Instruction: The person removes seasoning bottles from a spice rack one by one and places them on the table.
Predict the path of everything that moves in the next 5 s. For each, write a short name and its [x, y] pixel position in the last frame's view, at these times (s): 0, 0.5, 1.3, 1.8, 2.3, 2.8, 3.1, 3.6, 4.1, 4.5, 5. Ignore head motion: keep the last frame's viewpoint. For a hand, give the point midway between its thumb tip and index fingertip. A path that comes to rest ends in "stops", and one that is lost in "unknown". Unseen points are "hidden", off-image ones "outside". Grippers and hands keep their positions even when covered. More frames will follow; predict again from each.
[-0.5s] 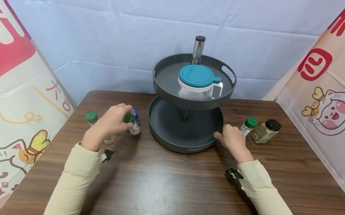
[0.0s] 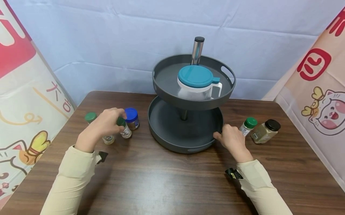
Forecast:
left hand: [129, 123] [127, 125] [128, 126] [129, 126] [132, 120] [140, 117] [147, 120] [152, 122] [155, 121] stops
right hand: [223, 136] [223, 136] [223, 136] [224, 136] [223, 132] [227, 124] [230, 118] [237, 107] [237, 95] [229, 90] [222, 90]

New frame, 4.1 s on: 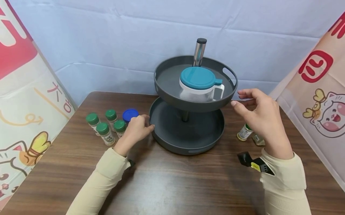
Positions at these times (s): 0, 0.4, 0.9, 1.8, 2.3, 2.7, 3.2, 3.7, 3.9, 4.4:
clear seasoning jar with teal lid and white handle: [197, 87] [197, 87] [197, 87] [197, 87] [196, 87] [198, 80] [201, 72] [204, 74] [212, 73] [233, 74]
right hand: [239, 97] [231, 92] [225, 92] [225, 92] [224, 91] [225, 87] [231, 77] [233, 78] [240, 77] [262, 80]

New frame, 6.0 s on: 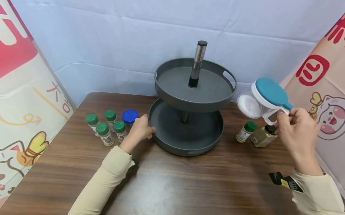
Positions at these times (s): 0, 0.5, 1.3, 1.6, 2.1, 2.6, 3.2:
clear seasoning jar with teal lid and white handle: [264, 99] [262, 112] [246, 136] [242, 143] [238, 143] [237, 143] [235, 143]
right hand: [286, 114] [285, 128] [269, 143] [265, 149] [259, 152] [255, 152] [253, 152]

